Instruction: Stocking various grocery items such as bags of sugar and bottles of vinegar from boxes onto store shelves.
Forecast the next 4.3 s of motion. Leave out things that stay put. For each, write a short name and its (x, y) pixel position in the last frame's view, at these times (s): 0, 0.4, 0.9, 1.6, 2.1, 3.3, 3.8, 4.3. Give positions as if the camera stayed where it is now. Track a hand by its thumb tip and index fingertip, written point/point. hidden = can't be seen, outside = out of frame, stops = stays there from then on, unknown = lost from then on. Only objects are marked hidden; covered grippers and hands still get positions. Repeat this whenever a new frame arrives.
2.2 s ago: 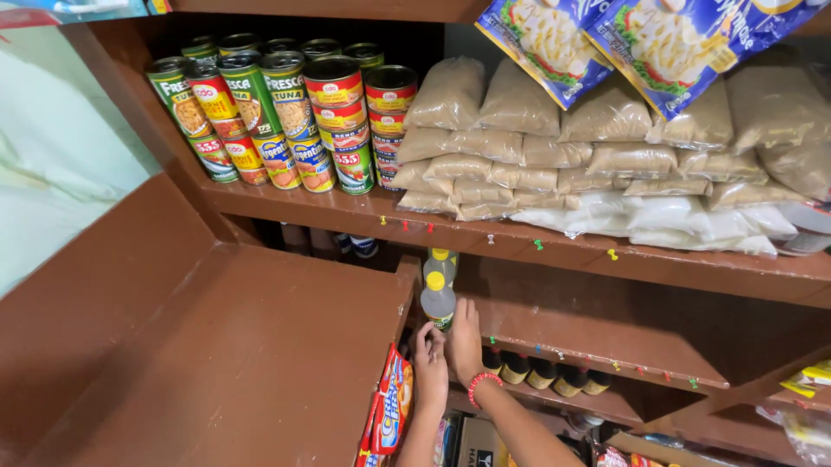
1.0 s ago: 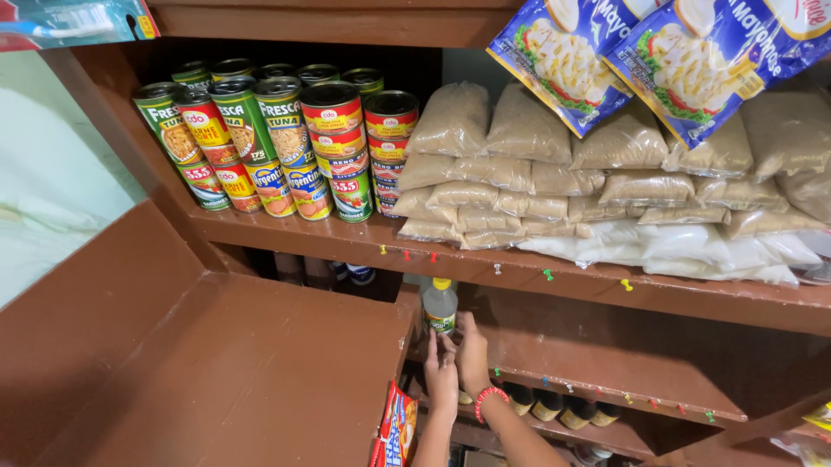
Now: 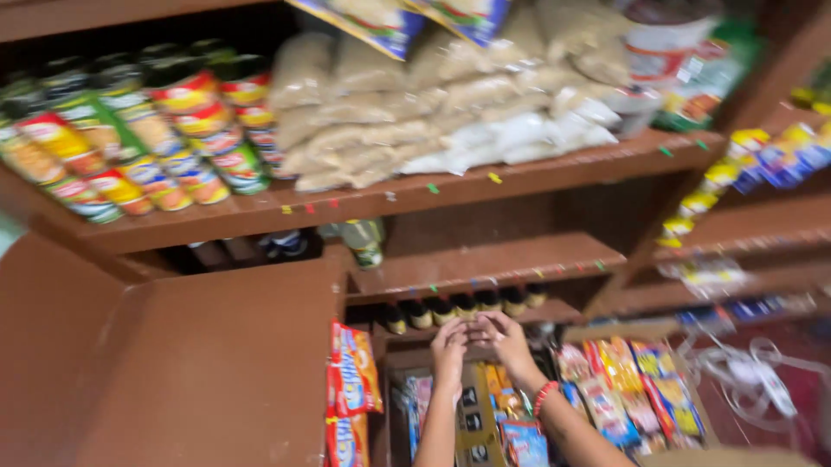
left hand: (461, 332)/(464, 319) outside outside outside outside unknown
right hand: (482, 318)/(475, 314) outside outside outside outside outside unknown

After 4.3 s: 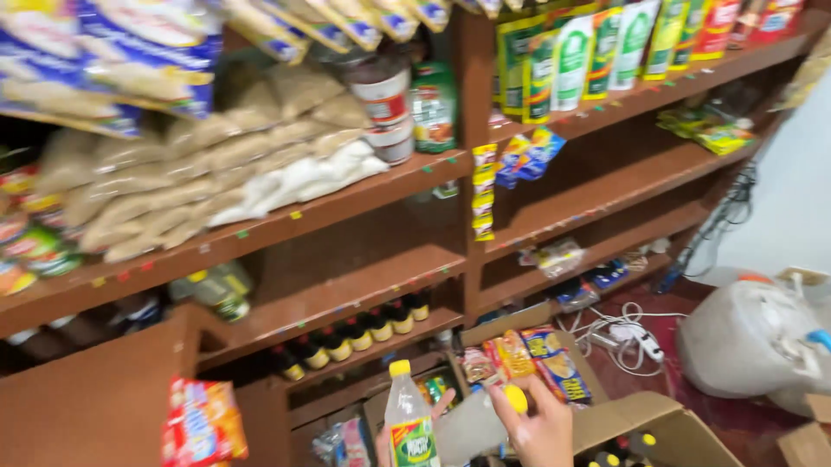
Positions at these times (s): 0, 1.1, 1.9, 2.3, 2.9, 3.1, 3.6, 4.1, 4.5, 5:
clear vinegar bottle with yellow cap: (409, 425) (292, 402) (236, 406) (223, 402) (214, 379) (233, 365) (262, 296) (254, 285) (238, 281) (241, 276)
clear vinegar bottle with yellow cap: (474, 423) (315, 340) (198, 298) (201, 299) (191, 296) (191, 296) (191, 296) (197, 301) (202, 297) (206, 297)
left hand: (394, 442)/(436, 420) (246, 391)/(292, 373) (200, 408)/(217, 388) (189, 407)/(200, 388) (176, 389)/(190, 373) (195, 374)/(209, 362) (229, 341)/(218, 329) (211, 320)/(194, 304) (224, 315)/(208, 295) (226, 319)/(216, 298)
right hand: (493, 395)/(505, 393) (324, 366)/(324, 322) (199, 321)/(209, 286) (216, 320)/(217, 286) (222, 327)/(224, 317) (232, 370)/(229, 365) (245, 320)/(251, 297) (245, 302)/(252, 279) (240, 307)/(237, 283) (237, 303)/(228, 290)

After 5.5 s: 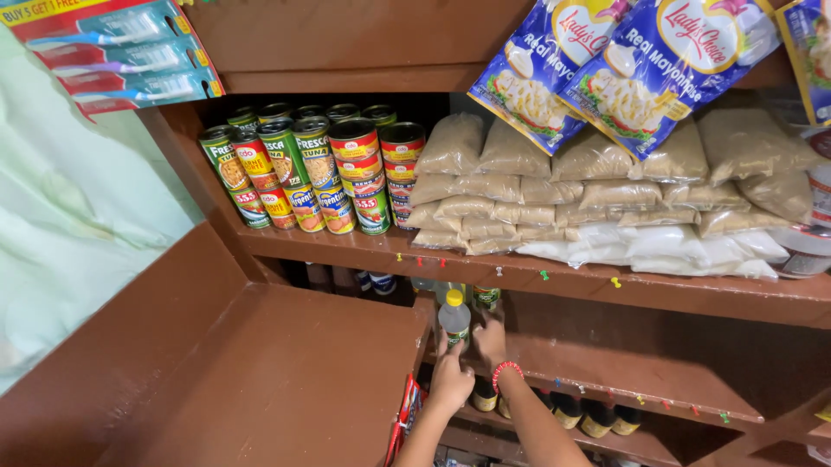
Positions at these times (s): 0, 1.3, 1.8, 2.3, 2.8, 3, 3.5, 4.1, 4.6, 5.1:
clear vinegar bottle with yellow cap: (487, 297) (471, 305) stops
clear vinegar bottle with yellow cap: (453, 320) (441, 302) stops
left hand: (467, 368)/(460, 339) (466, 364)/(463, 339) (470, 372)/(469, 349) outside outside outside outside outside outside outside
right hand: (478, 324)/(482, 301) (481, 339)/(489, 318) (485, 350)/(487, 323) outside outside outside outside outside outside outside

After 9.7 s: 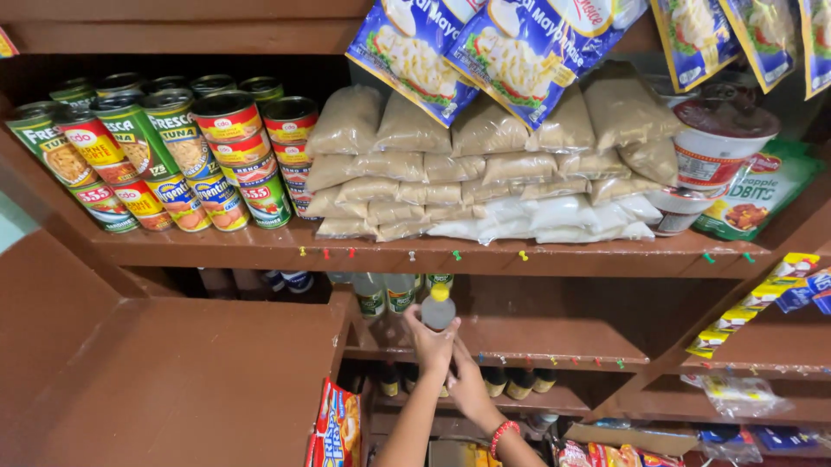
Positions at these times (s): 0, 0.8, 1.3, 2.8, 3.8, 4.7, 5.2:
clear vinegar bottle with yellow cap: (438, 315) (433, 287) stops
left hand: (457, 319)/(421, 307) (434, 342)/(424, 310) (516, 403)/(521, 384) outside outside outside outside
right hand: (448, 368)/(446, 332) (438, 341)/(443, 310) (530, 422)/(531, 389) outside outside outside outside

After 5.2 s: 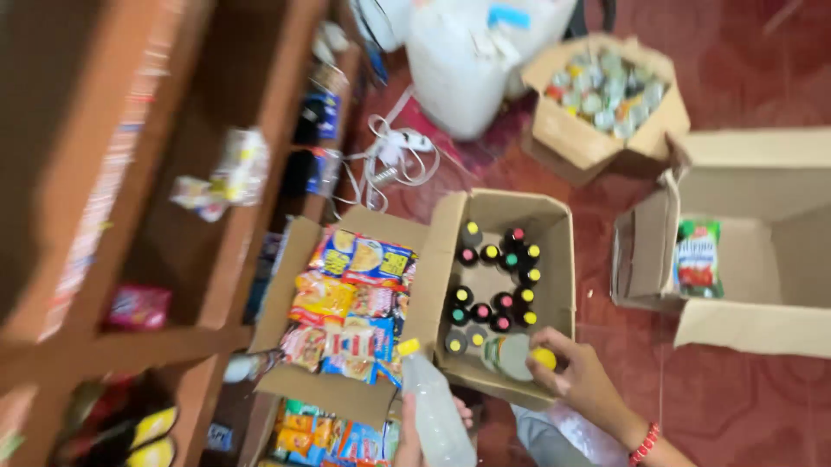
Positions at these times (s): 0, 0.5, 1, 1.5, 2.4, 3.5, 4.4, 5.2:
clear vinegar bottle with yellow cap: (435, 409) outside outside outside outside outside outside outside
clear vinegar bottle with yellow cap: (514, 355) outside hidden outside outside outside outside hidden
left hand: (402, 394)/(449, 392) outside outside outside outside outside outside outside
right hand: (529, 357)/(536, 349) outside unknown

